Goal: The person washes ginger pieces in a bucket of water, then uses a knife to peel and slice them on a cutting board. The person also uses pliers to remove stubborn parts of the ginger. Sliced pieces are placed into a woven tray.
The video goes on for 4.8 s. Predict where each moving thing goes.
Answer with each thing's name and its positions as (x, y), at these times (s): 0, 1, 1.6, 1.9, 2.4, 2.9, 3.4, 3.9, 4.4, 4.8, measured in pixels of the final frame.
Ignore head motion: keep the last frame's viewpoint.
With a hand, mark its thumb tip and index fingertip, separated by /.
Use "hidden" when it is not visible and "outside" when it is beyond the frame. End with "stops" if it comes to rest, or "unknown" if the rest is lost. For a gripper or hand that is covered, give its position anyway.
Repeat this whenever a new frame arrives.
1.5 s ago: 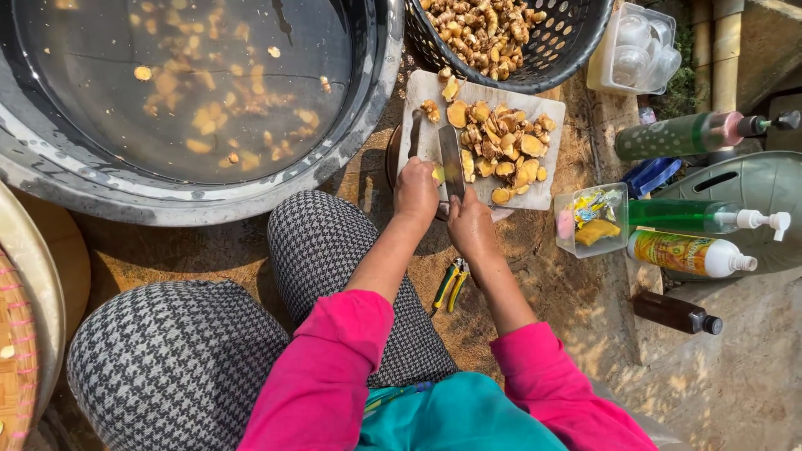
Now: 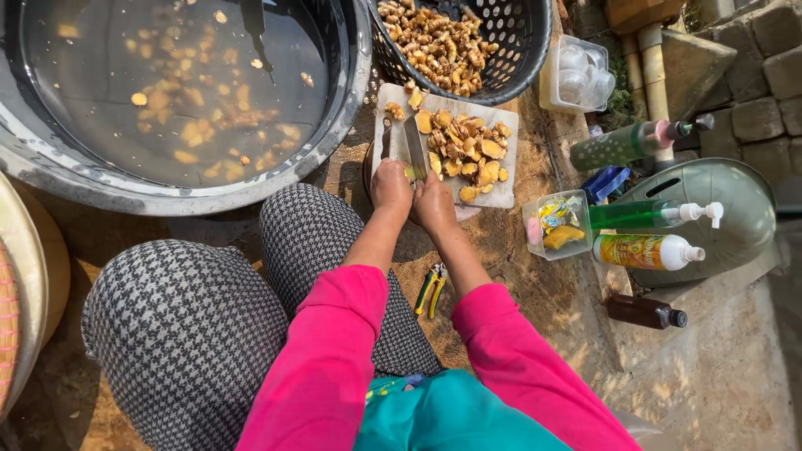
cleaver with wooden handle: (417, 158) (427, 175) (424, 174) (420, 161) (424, 170) (420, 163) (420, 165) (412, 161) (419, 170) (418, 161)
right hand: (419, 185)/(425, 183) (427, 195)/(434, 195) (425, 196)/(433, 198) (421, 187)/(427, 183) (426, 193)/(433, 195) (421, 188)/(428, 190) (423, 189)/(432, 191) (423, 188)/(431, 188) (421, 194)/(428, 195) (419, 185)/(426, 185)

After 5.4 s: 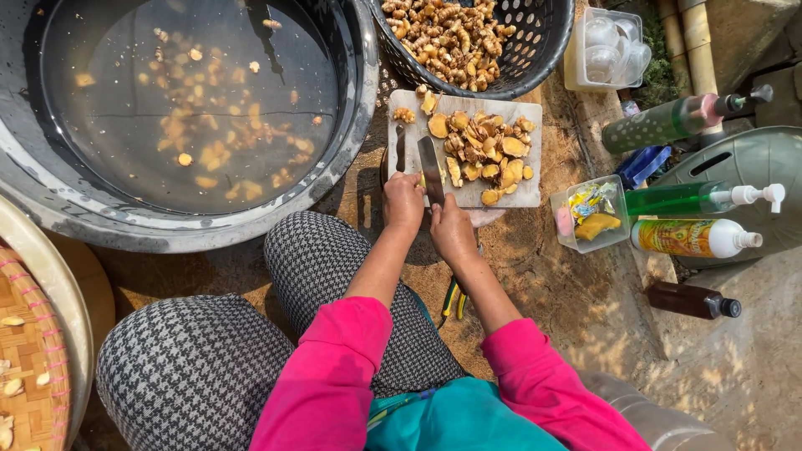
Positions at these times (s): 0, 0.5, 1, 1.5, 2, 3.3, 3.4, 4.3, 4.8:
cleaver with wooden handle: (432, 179) (423, 171) (431, 181) (434, 182) (434, 183) (425, 169) (421, 159) (437, 171) (427, 175)
yellow ginger slice: (421, 183) (425, 187) (424, 183) (425, 183) (422, 181) (431, 179) (433, 171) (420, 181) (434, 169)
right hand: (435, 205)/(442, 206) (431, 194)/(439, 191) (439, 206)/(446, 203) (442, 206)/(451, 207) (441, 206)/(451, 213) (430, 194)/(439, 193) (428, 189)/(437, 187) (441, 197)/(450, 196) (432, 201)/(440, 202)

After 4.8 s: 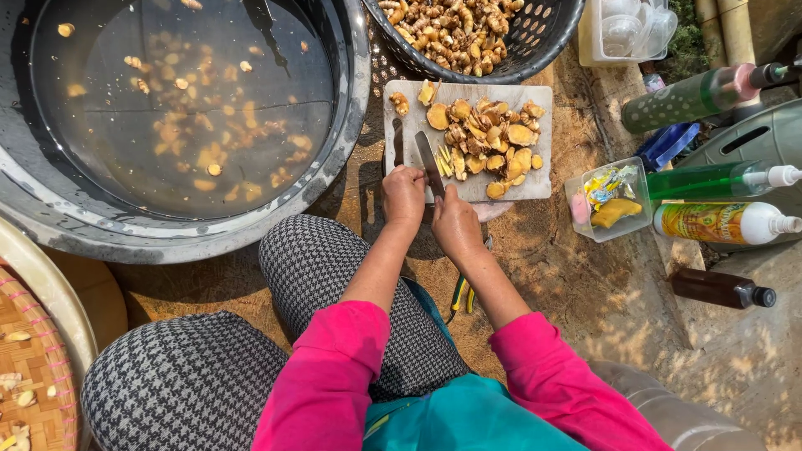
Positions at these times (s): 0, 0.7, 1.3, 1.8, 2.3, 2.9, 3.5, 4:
cleaver with wooden handle: (431, 173) (434, 175) (424, 159) (477, 193) (466, 197) (466, 195) (439, 197) (436, 196)
yellow ginger slice: (439, 165) (442, 166) (441, 163) (440, 168) (427, 170) (429, 173) (414, 169) (421, 170)
left hand: (423, 181)/(422, 178) (424, 182)/(419, 181) (422, 182)/(420, 182) (420, 176)/(418, 165) (417, 174)/(414, 162) (411, 170)/(408, 161) (412, 172)/(404, 157) (421, 169)/(415, 152)
right hand: (436, 200)/(445, 200) (439, 197)/(449, 196) (429, 185)/(439, 183) (481, 215)/(480, 217) (470, 218)/(471, 220) (469, 219)/(467, 220) (445, 212)/(442, 215) (441, 210)/(439, 214)

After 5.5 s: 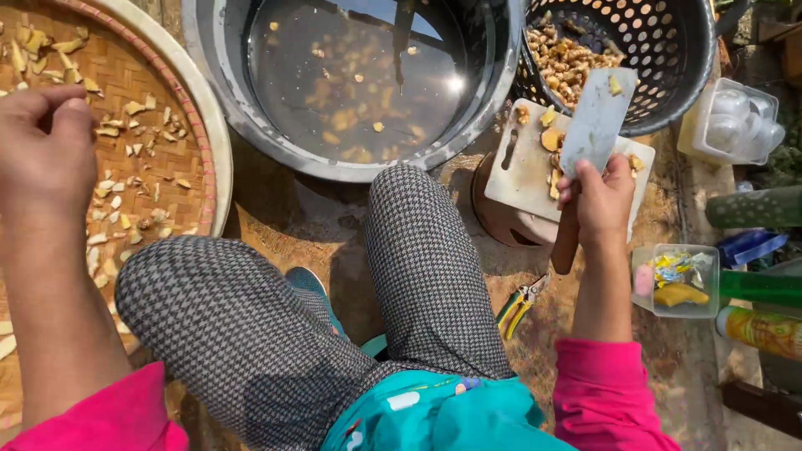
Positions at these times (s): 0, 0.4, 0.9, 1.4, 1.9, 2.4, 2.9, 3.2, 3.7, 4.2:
cleaver with wooden handle: (593, 135) (591, 181) (577, 193) (593, 208) (621, 274) (609, 270) (632, 248) (613, 242) (570, 200) (563, 188)
small ginger chunk: hidden hidden hidden hidden hidden hidden hidden (489, 115) (560, 171) (548, 182)
left hand: (90, 105)/(94, 98) (391, 111)/(395, 107) (421, 105)/(423, 104) (478, 173)/(476, 177) (474, 118)/(470, 131) (485, 124)/(482, 127) (477, 176)/(474, 171) (490, 120)/(484, 117) (562, 173)/(563, 164) (548, 182)/(542, 179)
right hand: (581, 158)/(585, 154) (573, 207)/(576, 206) (569, 216)/(569, 217) (582, 229)/(584, 231) (606, 290)/(611, 290) (601, 285)/(603, 288) (612, 269)/(614, 271) (599, 261)/(601, 263) (566, 220)/(566, 220) (557, 210)/(565, 214)

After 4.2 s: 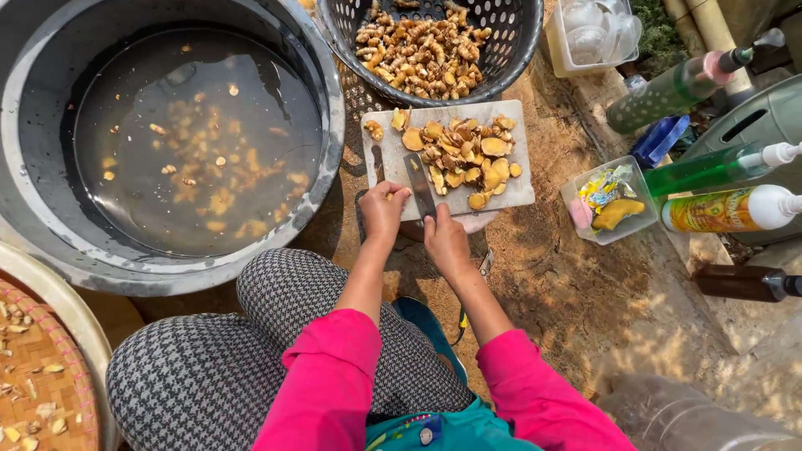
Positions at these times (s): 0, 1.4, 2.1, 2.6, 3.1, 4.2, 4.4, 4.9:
cleaver with wooden handle: (422, 193) (420, 186) (415, 188) (421, 187) (412, 186) (455, 229) (452, 240) (430, 231)
left hand: (407, 192)/(401, 191) (406, 190)/(403, 190) (406, 189)/(403, 190) (405, 188)/(404, 190) (403, 189)/(402, 190) (406, 193)/(404, 185) (431, 216)/(407, 181) (415, 199)/(411, 181)
right hand: (426, 218)/(437, 217) (426, 210)/(435, 209) (421, 214)/(430, 214) (424, 211)/(434, 211) (418, 212)/(428, 212) (457, 248)/(457, 251) (452, 258)/(456, 264) (430, 252)/(431, 255)

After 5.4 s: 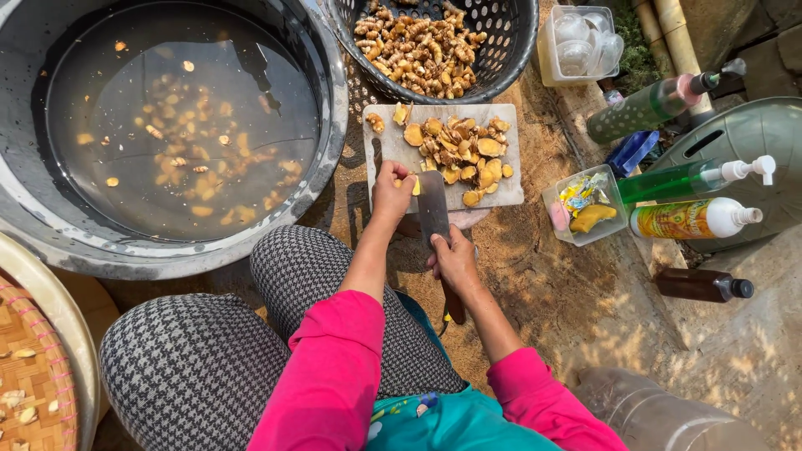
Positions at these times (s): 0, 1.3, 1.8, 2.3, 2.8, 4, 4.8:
cleaver with wooden handle: (434, 215) (443, 189) (442, 198) (431, 188) (291, 165) (423, 178) (423, 185)
tiny ginger sliver: hidden hidden hidden hidden hidden (261, 168) (409, 175)
left hand: (413, 176)/(403, 173) (46, 172)/(10, 129) (400, 172)/(404, 148) (411, 166)/(412, 161) (261, 104)/(206, 96) (264, 186)/(251, 151) (408, 176)/(403, 173)
right hand: (432, 235)/(431, 236) (448, 215)/(454, 215) (445, 212)/(443, 219) (434, 201)/(429, 204) (312, 191)/(304, 186) (429, 204)/(424, 203) (430, 210)/(435, 209)

